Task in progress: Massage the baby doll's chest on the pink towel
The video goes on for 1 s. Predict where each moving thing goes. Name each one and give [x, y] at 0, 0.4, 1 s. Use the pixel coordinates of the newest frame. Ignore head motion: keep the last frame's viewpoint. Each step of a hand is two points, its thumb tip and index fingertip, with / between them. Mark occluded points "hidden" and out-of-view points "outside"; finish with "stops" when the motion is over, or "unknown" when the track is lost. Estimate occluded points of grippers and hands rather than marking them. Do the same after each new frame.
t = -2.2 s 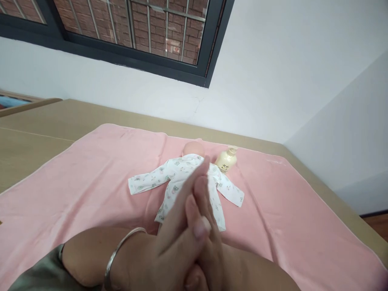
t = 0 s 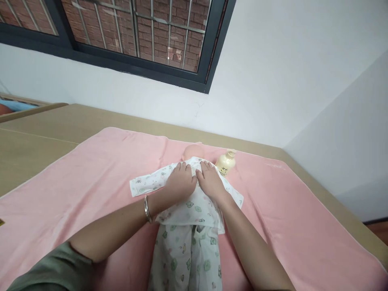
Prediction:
left hand: [193, 178]/[193, 176] [189, 168]/[187, 170] [189, 168]/[187, 172]
right hand: [198, 169]/[200, 162] [197, 170]/[198, 167] [196, 173]/[198, 171]

